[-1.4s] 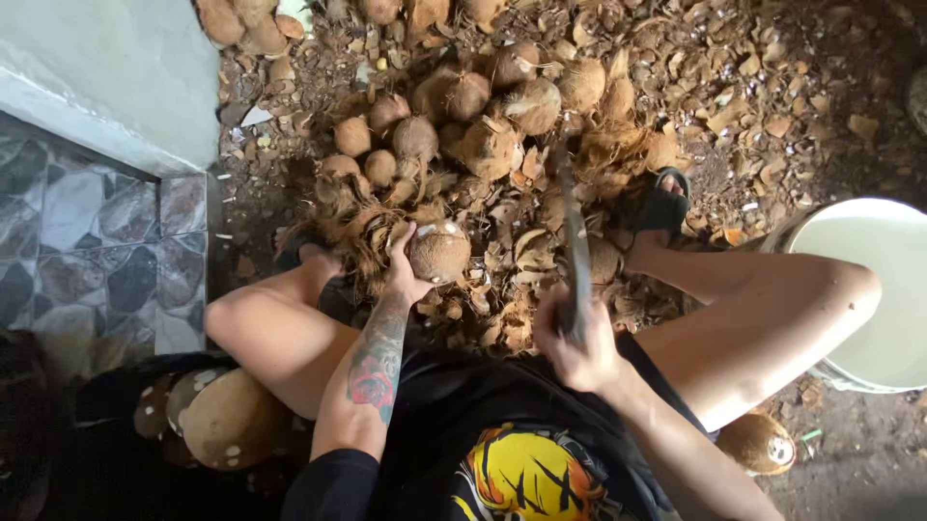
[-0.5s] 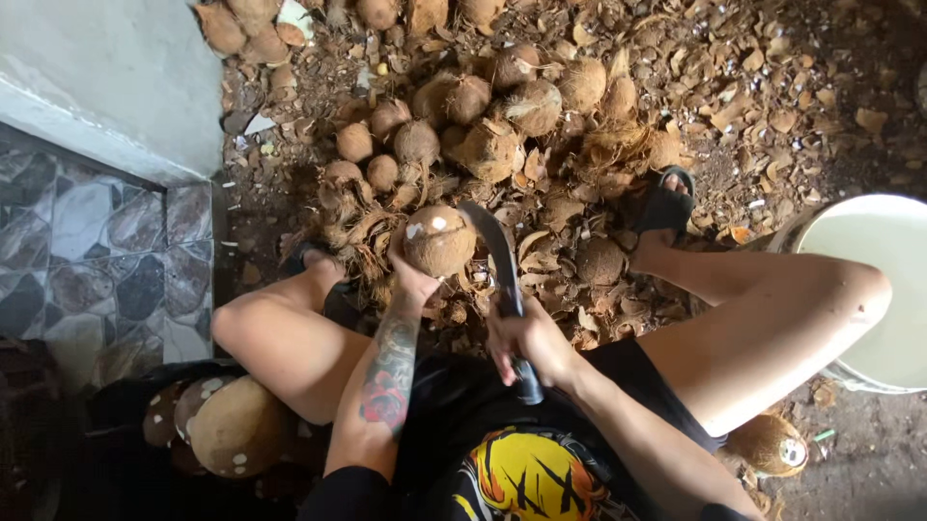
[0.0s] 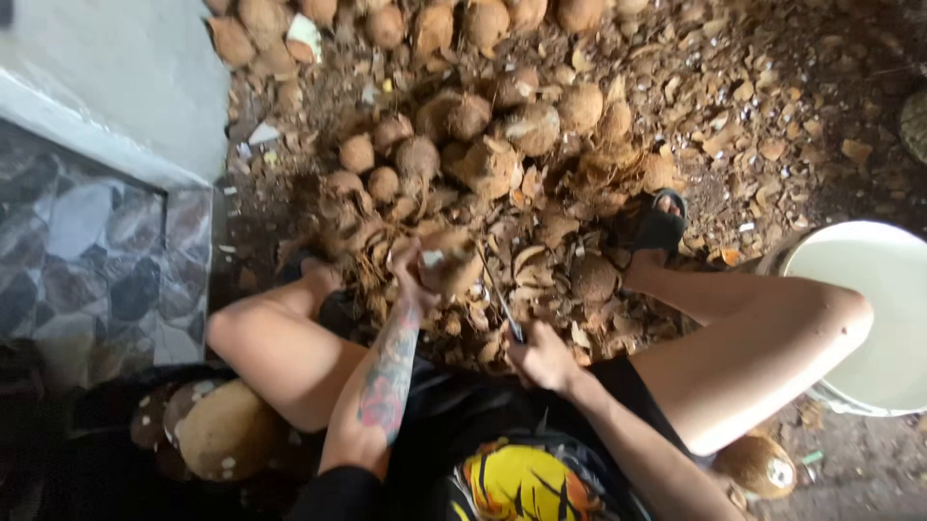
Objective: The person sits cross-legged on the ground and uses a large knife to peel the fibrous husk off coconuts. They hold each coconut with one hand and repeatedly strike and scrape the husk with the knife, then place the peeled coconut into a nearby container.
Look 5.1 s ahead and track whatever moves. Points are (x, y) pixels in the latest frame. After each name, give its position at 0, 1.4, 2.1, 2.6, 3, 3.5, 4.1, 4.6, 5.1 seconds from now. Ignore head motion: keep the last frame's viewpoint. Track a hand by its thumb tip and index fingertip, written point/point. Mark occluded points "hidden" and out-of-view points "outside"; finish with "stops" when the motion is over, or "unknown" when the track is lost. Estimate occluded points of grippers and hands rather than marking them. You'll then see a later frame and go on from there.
partly shelled brown coconut: (448, 262) (444, 264) (442, 267) (437, 244) (438, 243) (443, 251) (455, 260) (456, 275) (453, 262)
large curved knife: (497, 292) (558, 268) (489, 289) (543, 250) (517, 286) (511, 311) (522, 315) (653, 323) (546, 274)
left hand: (424, 233)/(443, 237) (439, 243)/(444, 247) (440, 244)/(441, 239) (416, 220)/(431, 226) (415, 219)/(424, 223) (422, 234)/(436, 236) (435, 240)/(454, 246) (441, 250)/(455, 262) (427, 243)/(445, 237)
right hand: (505, 352)/(515, 379) (527, 354)/(527, 347) (510, 351)/(517, 349) (514, 338)/(514, 354) (500, 335)/(509, 367) (487, 359)/(500, 342) (510, 347)/(519, 335) (520, 356)/(533, 364) (523, 349)/(520, 351)

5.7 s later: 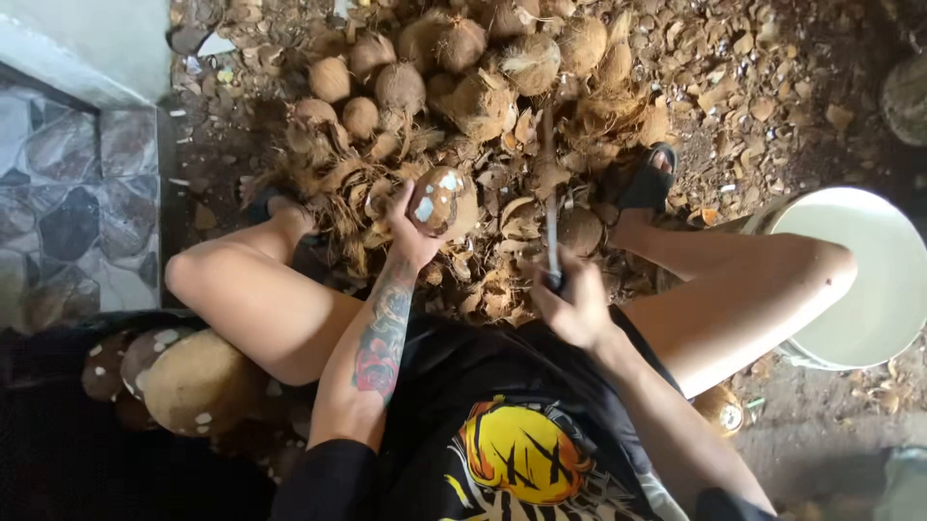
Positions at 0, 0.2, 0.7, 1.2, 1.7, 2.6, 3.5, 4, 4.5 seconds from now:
partly shelled brown coconut: (443, 203) (438, 201) (438, 205) (443, 195) (446, 209) (442, 209) (435, 200) (434, 199) (421, 197)
large curved knife: (550, 214) (680, 263) (588, 215) (535, 231) (526, 253) (514, 271) (560, 220) (509, 234) (512, 232)
left hand: (406, 183)/(436, 181) (412, 182)/(432, 184) (411, 192)/(431, 189) (415, 172)/(431, 178) (415, 195)/(429, 201) (421, 184)/(443, 191) (409, 172)/(421, 173) (411, 153)/(414, 179) (384, 166)/(404, 169)
right hand: (536, 294)/(534, 290) (531, 325)/(581, 264) (537, 303)/(535, 304) (518, 300)/(521, 310) (511, 298)/(520, 316) (507, 306)/(509, 299) (527, 298)/(521, 309) (517, 304)/(519, 297) (516, 294)/(525, 301)

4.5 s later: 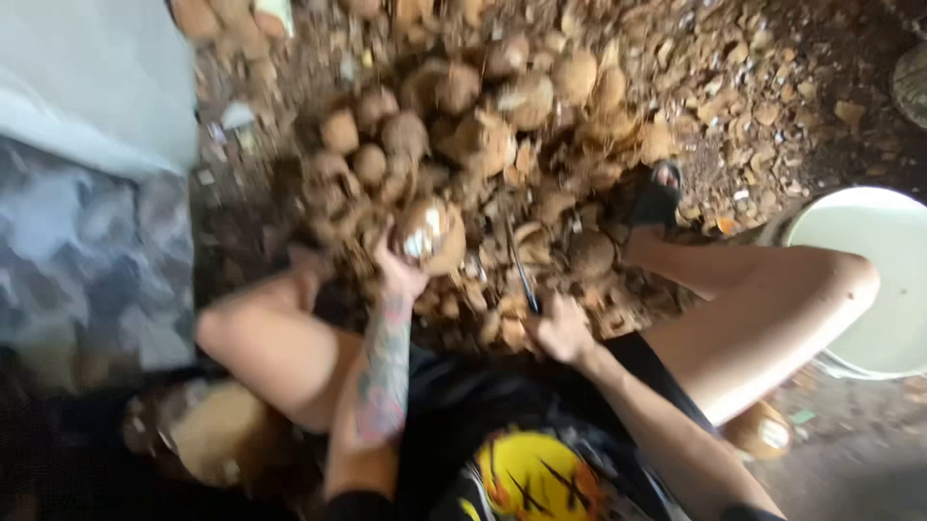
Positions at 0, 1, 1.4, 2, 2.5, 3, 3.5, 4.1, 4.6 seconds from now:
partly shelled brown coconut: (429, 236) (449, 243) (448, 247) (436, 246) (448, 251) (454, 256) (441, 242) (438, 244) (441, 235)
large curved knife: (519, 263) (503, 289) (566, 255) (571, 244) (511, 257) (499, 278) (524, 311) (619, 250) (521, 260)
left hand: (392, 210)/(412, 212) (418, 218)/(430, 224) (419, 222)/(441, 221) (406, 213)/(426, 215) (418, 210)/(442, 219) (433, 235)/(445, 241) (426, 237)/(435, 237) (404, 215)/(431, 213) (376, 228)/(394, 234)
right hand: (527, 324)/(537, 330) (517, 341)/(522, 341) (536, 347)/(535, 357) (530, 322)/(539, 335) (525, 326)/(529, 322) (510, 348)/(527, 374) (516, 341)/(515, 332) (540, 375)/(556, 378) (517, 327)/(529, 343)

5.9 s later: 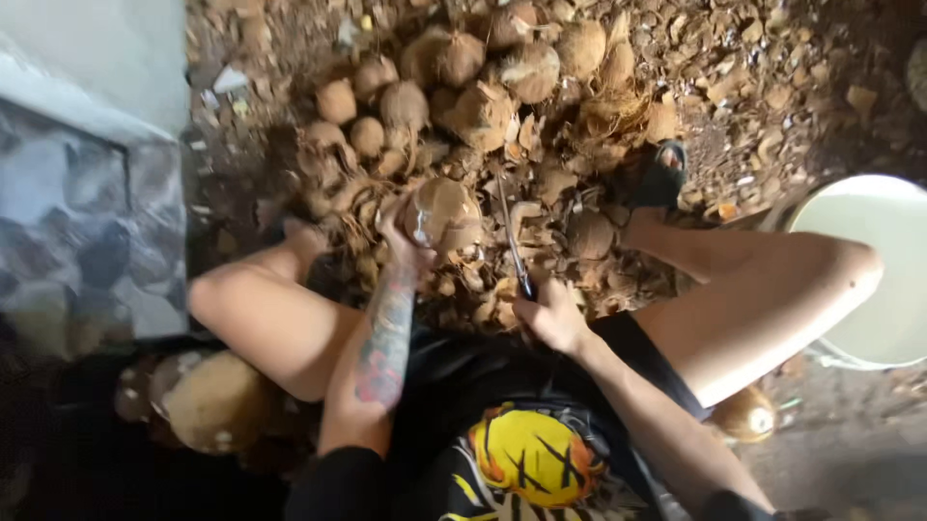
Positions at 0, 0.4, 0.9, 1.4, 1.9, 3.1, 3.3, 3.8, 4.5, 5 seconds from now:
partly shelled brown coconut: (443, 216) (445, 219) (435, 218) (452, 217) (460, 240) (446, 214) (446, 213) (440, 202) (442, 216) (440, 215)
large curved knife: (511, 239) (486, 260) (476, 256) (512, 233) (500, 257) (496, 254) (543, 280) (510, 234) (486, 262) (541, 227)
left hand: (399, 198)/(424, 197) (409, 197)/(430, 200) (410, 208)/(435, 203) (416, 196)/(446, 192) (458, 212)/(457, 222) (418, 196)/(436, 200) (415, 185)/(445, 191) (389, 177)/(428, 172) (420, 179)/(445, 183) (400, 200)/(437, 186)
right hand: (514, 315)/(521, 322) (502, 336)/(514, 337) (496, 335)/(498, 341) (495, 299)/(503, 289) (521, 333)/(527, 331) (511, 330)/(524, 338) (517, 343)/(520, 351) (523, 319)/(531, 321) (514, 332)/(521, 326) (503, 304)/(516, 300)

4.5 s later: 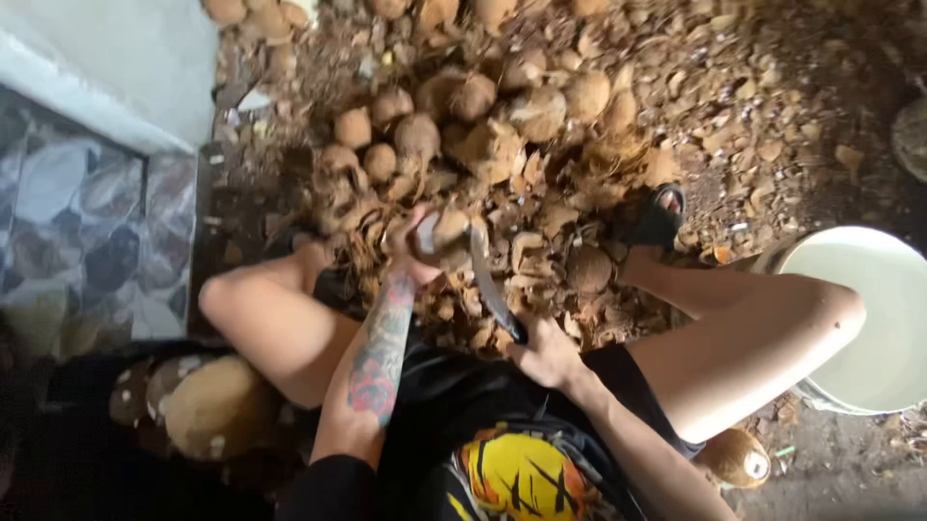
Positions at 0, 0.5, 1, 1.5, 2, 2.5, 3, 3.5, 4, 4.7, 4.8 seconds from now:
partly shelled brown coconut: (448, 239) (446, 238) (433, 237) (442, 243) (440, 236) (434, 237) (440, 235) (443, 245) (446, 233) (439, 221) (430, 216)
large curved knife: (488, 285) (542, 251) (515, 309) (739, 416) (518, 267) (519, 284) (504, 283) (730, 339) (484, 277) (505, 261) (516, 253)
left hand: (429, 203)/(452, 207) (409, 221)/(445, 211) (472, 271)/(413, 214) (416, 218)/(438, 228) (400, 228)/(427, 224) (395, 211)/(433, 202) (477, 263)/(418, 208) (415, 221)/(444, 221) (424, 213)/(453, 204) (401, 210)/(430, 196) (387, 205)/(424, 190)
right hand: (513, 354)/(520, 349) (504, 324)/(516, 321) (499, 341)/(509, 338) (521, 374)/(545, 383) (513, 332)/(519, 346) (506, 324)/(515, 329) (513, 328)/(524, 330) (550, 372)/(568, 378) (516, 354)/(521, 338) (492, 335)/(484, 334) (499, 334)/(496, 336)

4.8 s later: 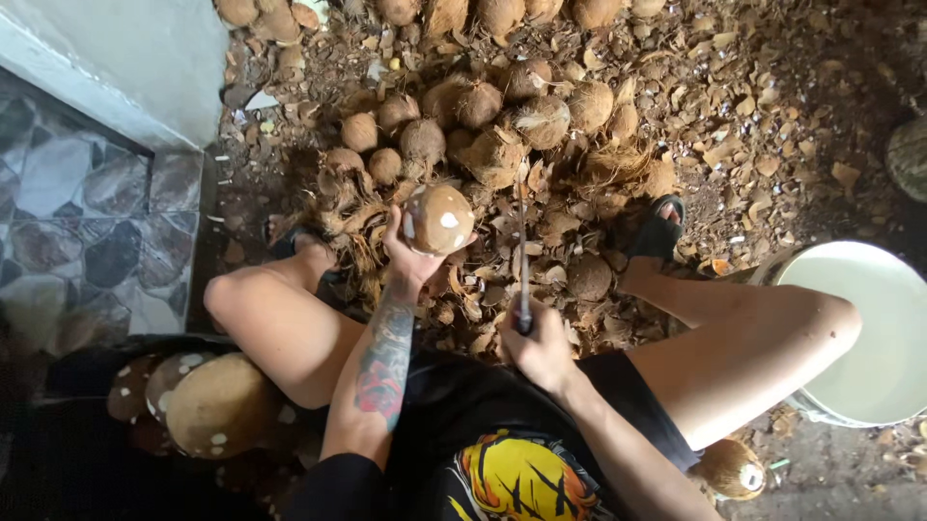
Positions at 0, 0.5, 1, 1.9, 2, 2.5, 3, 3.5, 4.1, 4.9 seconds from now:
partly shelled brown coconut: (437, 219) (450, 225) (451, 243) (451, 237) (450, 229) (458, 251) (457, 246) (460, 238) (454, 236) (453, 233)
large curved knife: (523, 258) (529, 294) (485, 341) (505, 267) (507, 267) (490, 283) (509, 270) (489, 270) (503, 264) (491, 284)
left hand: (395, 207)/(432, 193) (415, 206)/(437, 200) (416, 214)/(441, 221) (427, 209)/(448, 216) (407, 202)/(443, 201) (437, 226)/(459, 241) (440, 221)/(458, 237) (445, 209)/(447, 222) (437, 215)/(448, 223) (474, 263)/(443, 201)
right hand: (504, 337)/(501, 339) (521, 335)/(527, 337) (530, 377)/(530, 336) (506, 335)/(518, 335) (516, 328)/(522, 322) (528, 344)/(528, 337) (519, 332)/(524, 323) (511, 335)/(512, 322) (516, 332)/(523, 330) (520, 337)/(516, 329)

